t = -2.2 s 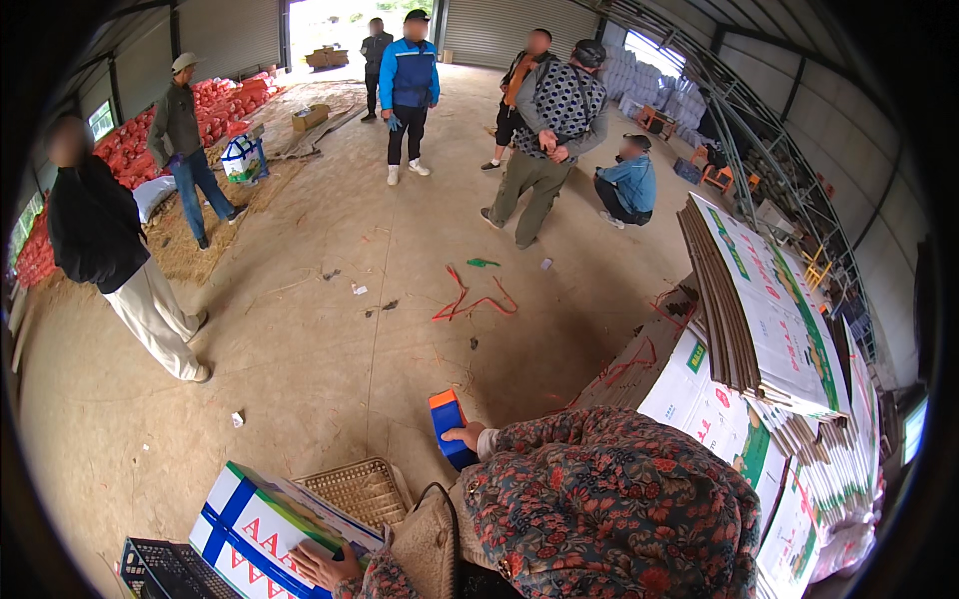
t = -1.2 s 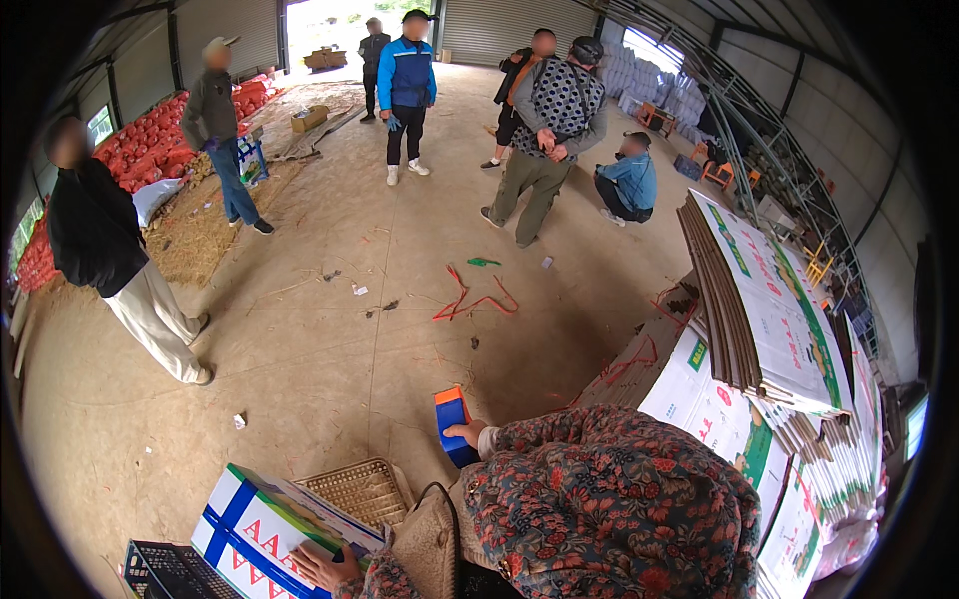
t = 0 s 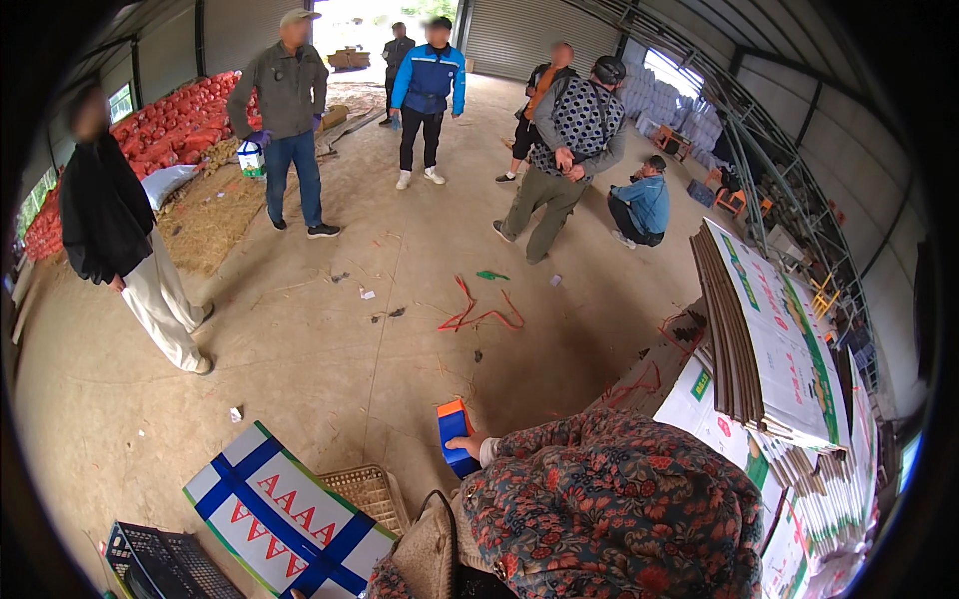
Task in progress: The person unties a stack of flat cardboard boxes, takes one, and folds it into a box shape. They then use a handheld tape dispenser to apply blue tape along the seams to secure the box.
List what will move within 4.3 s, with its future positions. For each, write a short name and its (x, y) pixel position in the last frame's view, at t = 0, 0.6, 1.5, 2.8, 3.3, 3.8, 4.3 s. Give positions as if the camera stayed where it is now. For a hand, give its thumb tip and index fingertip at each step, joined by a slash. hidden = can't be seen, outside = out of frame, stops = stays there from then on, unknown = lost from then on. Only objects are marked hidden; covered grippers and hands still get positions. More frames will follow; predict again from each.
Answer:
orange and blue tape dispenser: (456, 433) (469, 417) (783, 373) (692, 484) (698, 471) stops
cardboard box with blue tape: (285, 520) (290, 498) (276, 506) (271, 537) stops
left hand: (315, 540)/(283, 534) (312, 520)/(278, 513) (318, 508)/(291, 494) (316, 526)/(280, 522) (325, 530)/(286, 523) stops
right hand: (446, 443)/(452, 445) (460, 424)/(460, 421) (758, 395)/(775, 387) (675, 509)/(695, 490) (679, 488)/(702, 479) stops

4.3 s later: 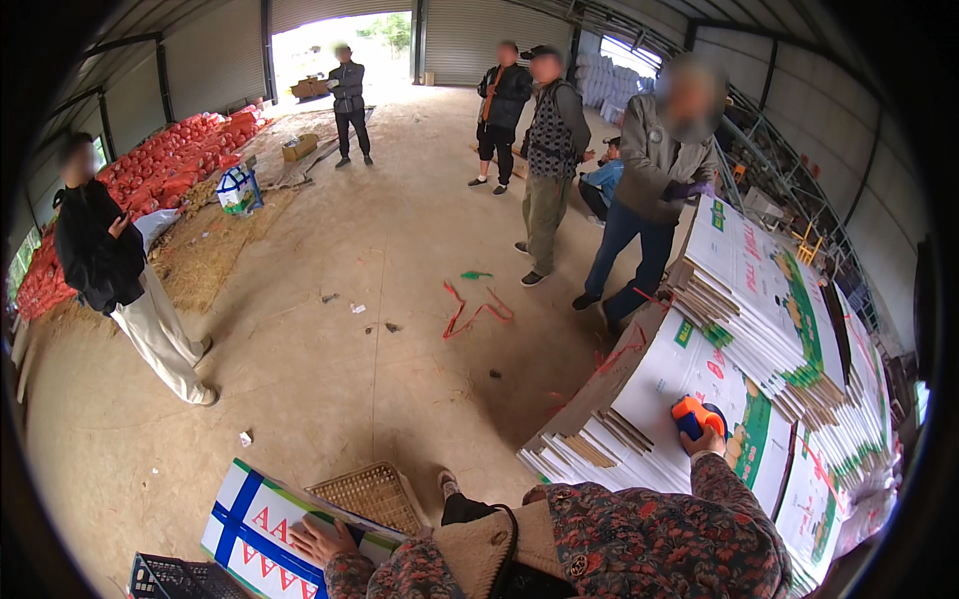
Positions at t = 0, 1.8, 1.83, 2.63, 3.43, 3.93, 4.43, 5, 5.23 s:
cardboard box with blue tape: (288, 539) (395, 494) stops
left hand: (337, 524)/(300, 520) (470, 421)/(468, 346) (441, 390)/(427, 321) (217, 293)/(197, 304) (527, 331)/(537, 282) (518, 416)/(527, 390) (198, 343)/(210, 363) (436, 383)/(441, 386) (455, 365)/(460, 368)

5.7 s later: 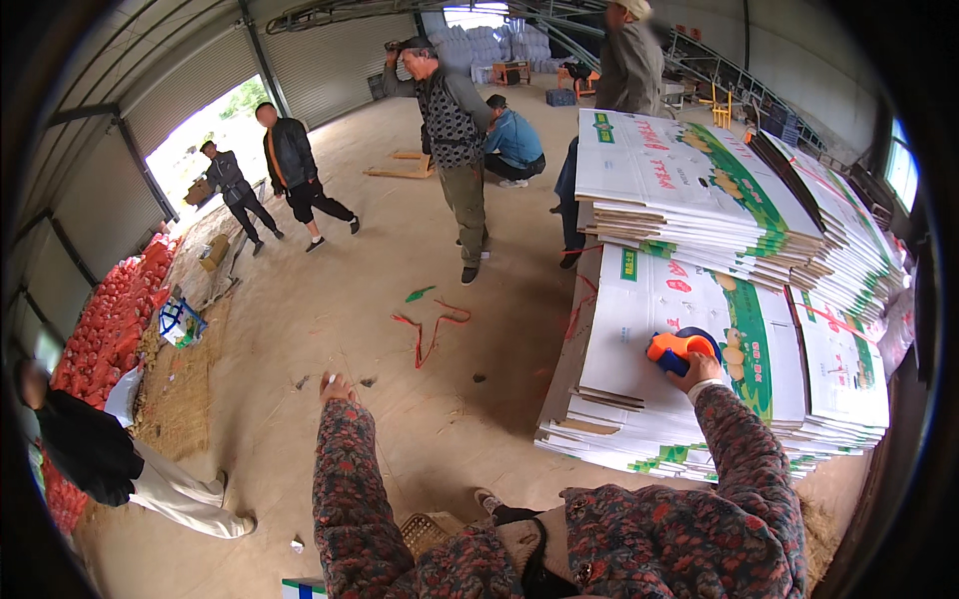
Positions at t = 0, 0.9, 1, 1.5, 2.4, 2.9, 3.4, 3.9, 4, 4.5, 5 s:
orange and blue tape dispenser: (683, 352) (684, 352) (683, 353) (682, 357) (682, 355) (677, 418) stops
cardboard box with blue tape: (304, 590) outside outside outside outside outside outside outside outside outside outside
left hand: (337, 369)/(340, 367) (377, 593)/(356, 589) outside/(362, 598) stops
right hand: (672, 375)/(688, 362) (671, 372)/(689, 358) (671, 372)/(689, 357) (671, 366)/(687, 350) (670, 363)/(689, 345) (654, 328)/(663, 299) unknown

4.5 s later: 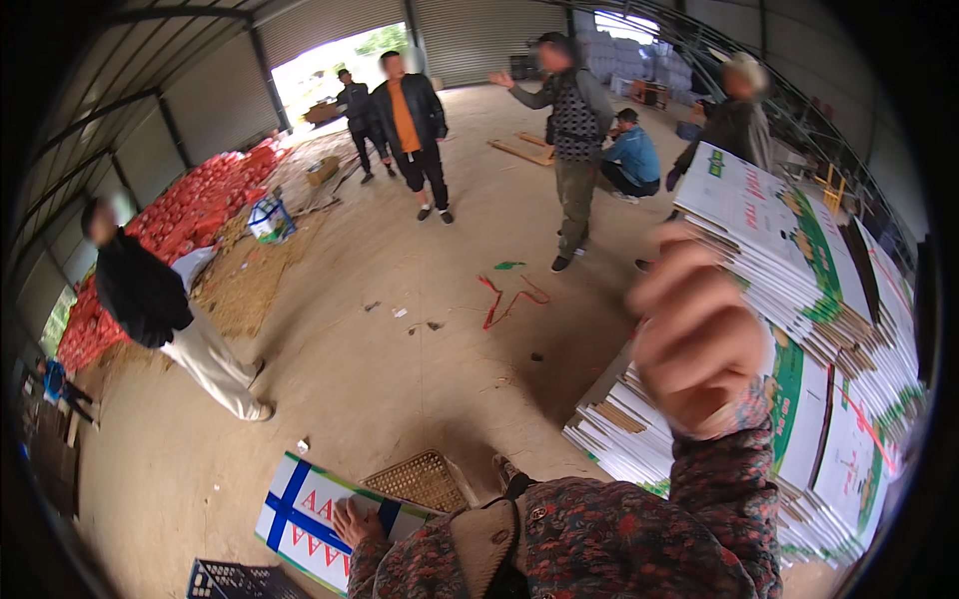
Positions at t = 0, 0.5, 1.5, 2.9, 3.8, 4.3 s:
cardboard box with blue tape: (330, 523) (322, 524) (334, 526) (348, 521) (366, 546) (385, 582)
left hand: (371, 512)/(348, 501) (368, 512)/(344, 499) (371, 516)/(347, 503) (376, 585)/(353, 580) (311, 567)/(307, 554) (350, 553)/(331, 543)
right hand: (709, 482)/(649, 391) outside (630, 527)/(484, 559) (419, 509)/(432, 477) (427, 551)/(440, 546) (451, 580)/(454, 566)

